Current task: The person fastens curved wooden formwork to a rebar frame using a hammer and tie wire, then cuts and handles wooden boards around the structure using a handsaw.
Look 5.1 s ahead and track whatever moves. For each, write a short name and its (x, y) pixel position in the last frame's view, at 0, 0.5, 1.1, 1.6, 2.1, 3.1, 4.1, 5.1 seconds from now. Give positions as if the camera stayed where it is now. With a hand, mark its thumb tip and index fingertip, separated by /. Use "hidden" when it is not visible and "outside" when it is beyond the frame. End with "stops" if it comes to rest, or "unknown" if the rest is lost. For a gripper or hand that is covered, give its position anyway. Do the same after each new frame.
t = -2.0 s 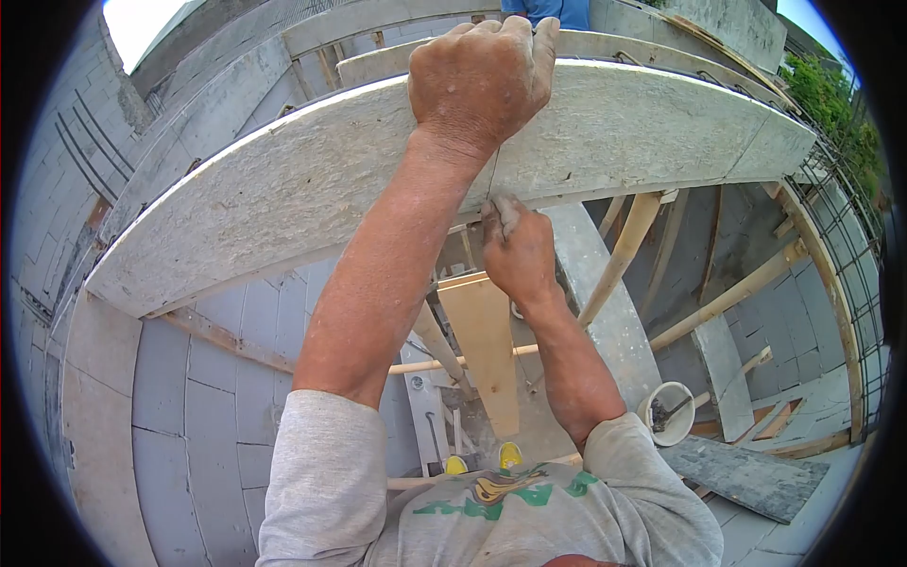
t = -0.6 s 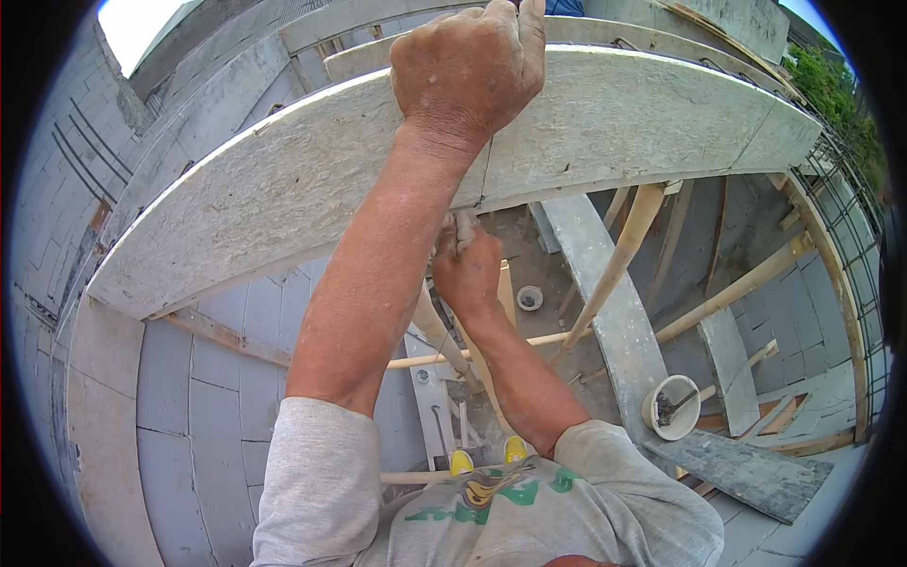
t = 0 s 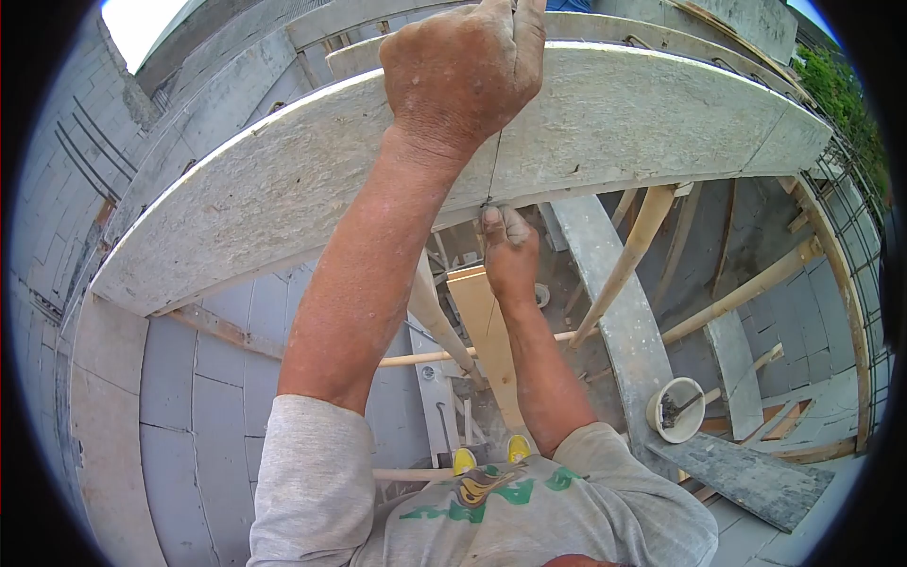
thin tie wire: (497, 153) (496, 152) (502, 140) (505, 134) (498, 131) (501, 122) stops
left hand: (533, 20)/(488, 54) (528, 27)/(491, 41) (535, 8)/(499, 24) outside/(503, 10) outside/(490, 13) (291, 64)/(293, 72) (300, 66)/(300, 81) (193, 130)/(214, 141)
right hand: (488, 207)/(490, 231) (507, 203)/(515, 214) (493, 213)/(499, 215) (721, 110)/(722, 109) (648, 13)/(658, 35) (641, 8)/(651, 33) (652, 10)/(660, 28) (695, 53)/(709, 54)

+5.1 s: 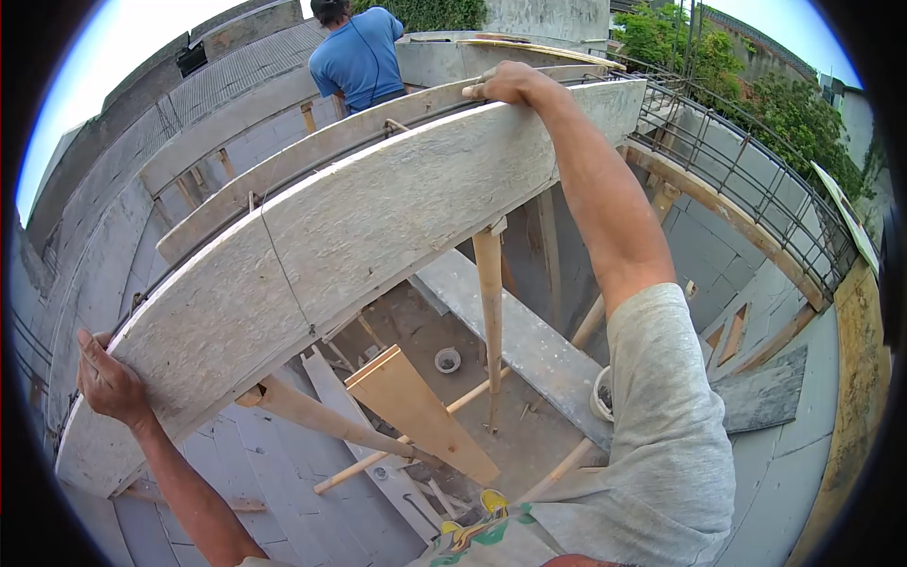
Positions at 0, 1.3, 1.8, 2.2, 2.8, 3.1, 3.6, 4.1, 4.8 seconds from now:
left hand: (86, 336)/(103, 338) (85, 334)/(108, 340) (80, 352)/(96, 325) (85, 377)/(77, 324) (92, 393)/(97, 336) (95, 364)/(103, 334) (100, 297)/(104, 272) (382, 122)/(334, 133) (367, 138)/(316, 155)
right hand: (461, 97)/(482, 87) (439, 86)/(469, 79) (185, 258)/(177, 233) (99, 386)/(103, 362) (126, 397)/(120, 385) (373, 464)/(373, 457) (552, 483)/(550, 483) (613, 425)/(611, 423) (624, 461)/(625, 459)

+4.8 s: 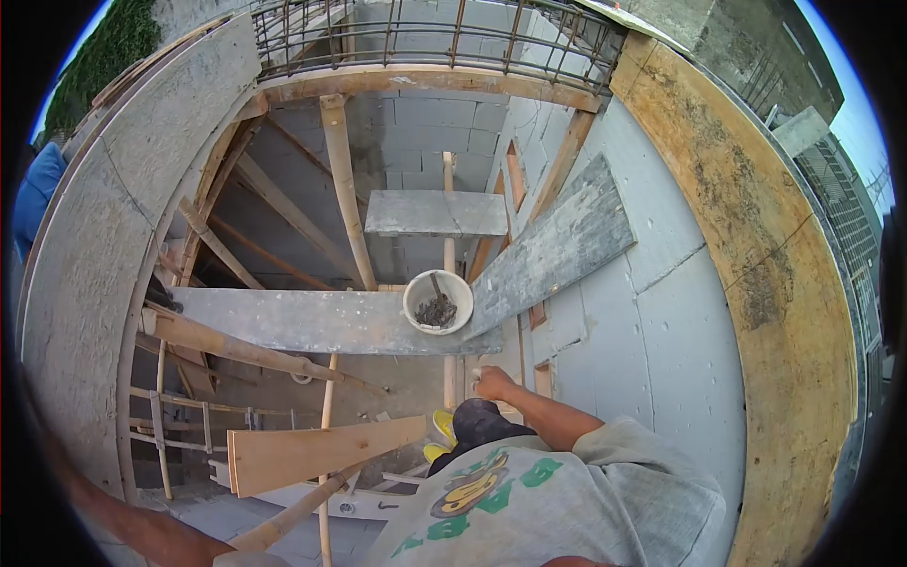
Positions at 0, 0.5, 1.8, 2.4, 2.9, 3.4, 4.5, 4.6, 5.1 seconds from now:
handsaw with orange handle: hidden hidden outside outside outside outside (719, 75) (718, 74) (744, 96)
right hand: (474, 384)/(475, 380) (465, 331)/(467, 331) (504, 36)/(503, 37) outside (595, 1)/(613, 5) outside (712, 86)/(749, 100) (707, 86)/(747, 100) (696, 75)/(742, 96)

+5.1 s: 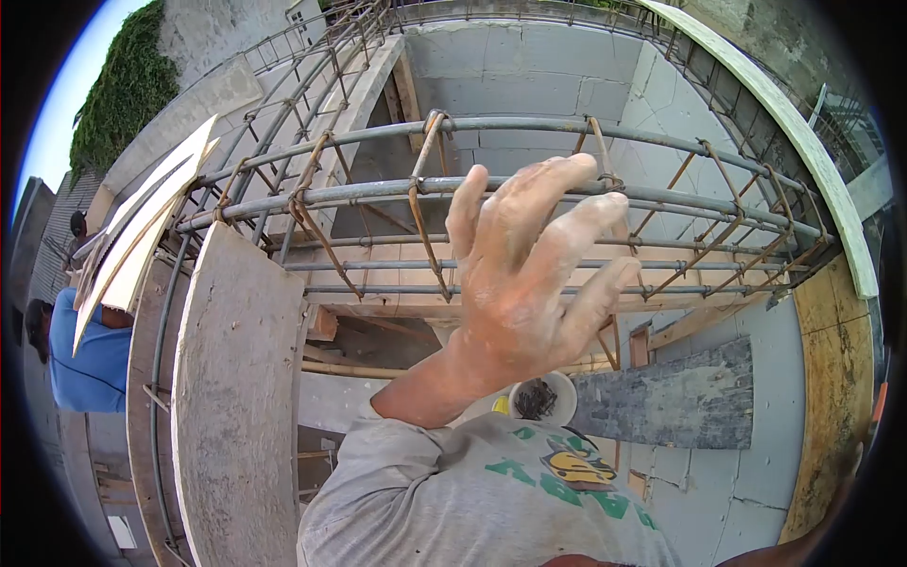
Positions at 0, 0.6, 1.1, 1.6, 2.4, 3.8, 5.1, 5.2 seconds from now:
handsaw with orange handle: hidden hidden hidden hidden hidden (815, 354) (802, 257) (802, 260)
left hand: (594, 246)/(563, 189) (450, 156)/(431, 143) (480, 165)/(443, 186) (479, 161)/(445, 192) (480, 160)/(448, 182) (485, 170)/(446, 163) (524, 288)/(537, 288) (509, 243)/(531, 239)

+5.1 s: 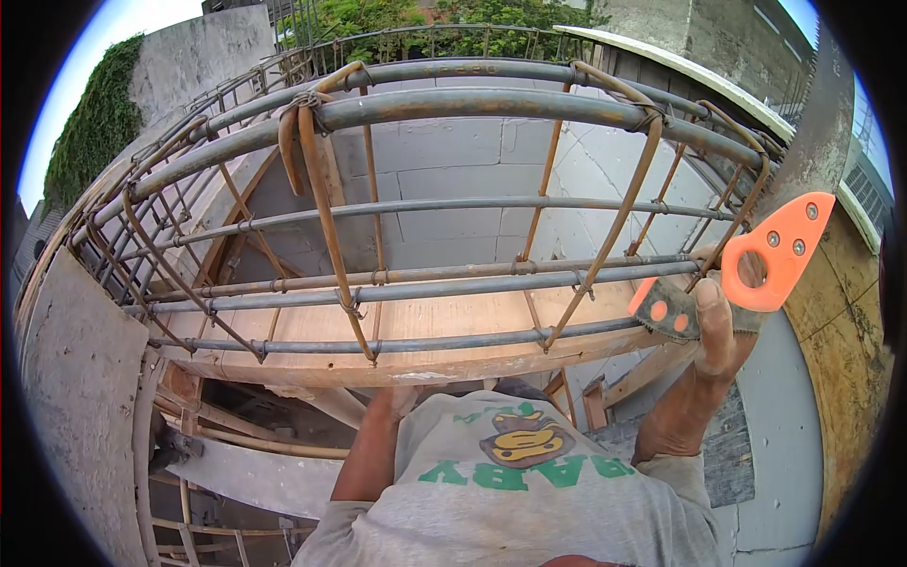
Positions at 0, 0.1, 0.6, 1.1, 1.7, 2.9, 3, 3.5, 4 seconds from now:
handsaw with orange handle: (794, 213) (793, 219) (774, 217) (777, 186) (758, 247) hidden hidden (701, 269) (691, 269)
left hand: (410, 352)/(429, 350) (386, 297)/(411, 289) (404, 243)/(409, 301) (392, 224)/(393, 276) (360, 195)/(367, 213) (471, 170)/(493, 160) (512, 146)/(533, 141) (657, 106)/(659, 109) (678, 132)/(675, 136)
right hand: (704, 288)/(730, 240) (705, 292)/(729, 245) (697, 308)/(718, 270) (700, 280)/(722, 254) (691, 263)/(694, 252) (576, 187)/(589, 173) (613, 207)/(629, 194) (686, 280)/(694, 269) (667, 293)/(711, 247)

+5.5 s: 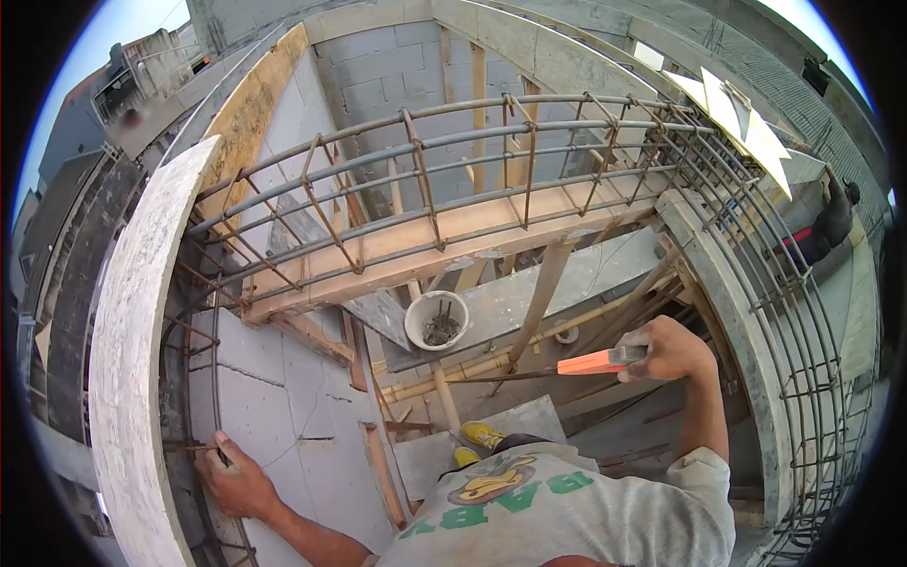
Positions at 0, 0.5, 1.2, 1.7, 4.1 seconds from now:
handsaw with orange handle: (574, 367) (745, 122) (620, 26) (601, 50) hidden
long whitish wooden board: (130, 354) (130, 354) (130, 354) (130, 354) (373, 130)
left hand: (219, 436)/(217, 451) (216, 438)/(217, 449) (209, 437)/(214, 453) (209, 439)/(212, 456) (202, 332)/(215, 274)
right hand: (626, 380)/(625, 356) (780, 191)/(772, 181) (648, 49)/(648, 35) (633, 67)/(630, 55) outside

